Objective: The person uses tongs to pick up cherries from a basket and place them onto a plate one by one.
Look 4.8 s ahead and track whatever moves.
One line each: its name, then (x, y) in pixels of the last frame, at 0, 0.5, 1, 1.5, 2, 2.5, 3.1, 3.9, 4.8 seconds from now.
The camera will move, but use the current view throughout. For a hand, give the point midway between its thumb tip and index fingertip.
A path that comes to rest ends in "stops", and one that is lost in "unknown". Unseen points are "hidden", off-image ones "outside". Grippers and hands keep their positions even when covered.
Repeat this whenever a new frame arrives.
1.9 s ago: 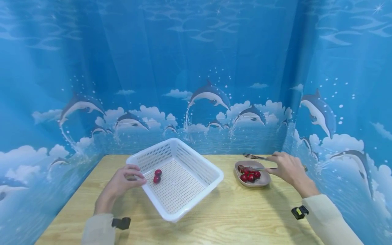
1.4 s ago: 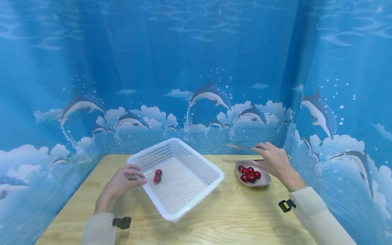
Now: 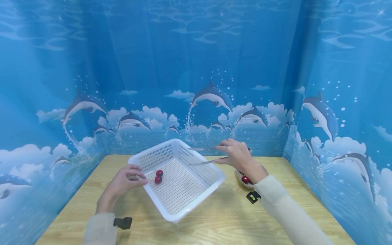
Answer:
metal tongs: (216, 155) (209, 155) (196, 154) (178, 161) (172, 163) (171, 165) (170, 163) (184, 160) (201, 162)
red cherry: (158, 180) (158, 180) (158, 180) (158, 180) (158, 180) (158, 179) (155, 175) (161, 169) (175, 169)
right hand: (213, 156) (205, 156) (192, 157) (176, 163) (170, 166) (170, 168) (170, 164) (181, 162) (198, 164)

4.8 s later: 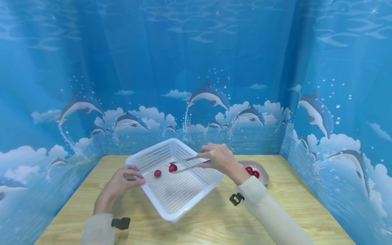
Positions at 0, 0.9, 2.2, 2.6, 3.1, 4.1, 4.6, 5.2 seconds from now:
metal tongs: (198, 161) (207, 161) (235, 158) (245, 158) (257, 160) (282, 171) (282, 173) (280, 166)
red cherry: (173, 168) (180, 167) (206, 160) (215, 160) (229, 162) (256, 175) (258, 177) (258, 179)
right hand: (195, 163) (203, 163) (230, 159) (238, 160) (251, 161) (277, 173) (278, 176) (273, 168)

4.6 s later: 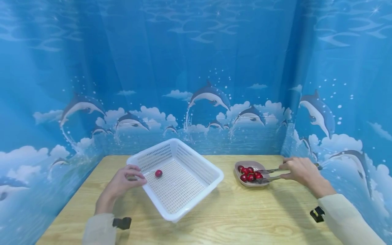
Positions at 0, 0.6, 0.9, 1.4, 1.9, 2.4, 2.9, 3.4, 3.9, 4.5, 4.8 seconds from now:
metal tongs: (284, 173) (281, 166) (269, 161) (246, 155) (228, 154) (212, 155) (195, 155) (182, 157) (176, 160) (172, 162) (171, 163)
right hand: (279, 176) (274, 169) (261, 163) (240, 156) (222, 156) (207, 156) (189, 158) (179, 160) (174, 161) (169, 164) (170, 165)

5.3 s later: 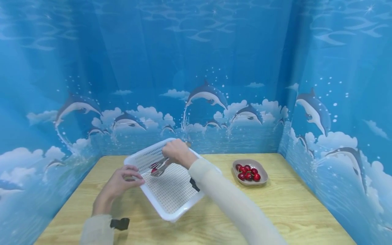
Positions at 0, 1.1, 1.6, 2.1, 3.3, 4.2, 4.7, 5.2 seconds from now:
metal tongs: (168, 160) (181, 155) (187, 157) (194, 156) (220, 155) (241, 153) (252, 155) (267, 158)
red cherry: (154, 171) (162, 166) (166, 165) (172, 164) (194, 158) (212, 155) (223, 157) (239, 161)
right hand: (165, 162) (178, 158) (182, 158) (190, 158) (215, 156) (235, 155) (244, 157) (260, 160)

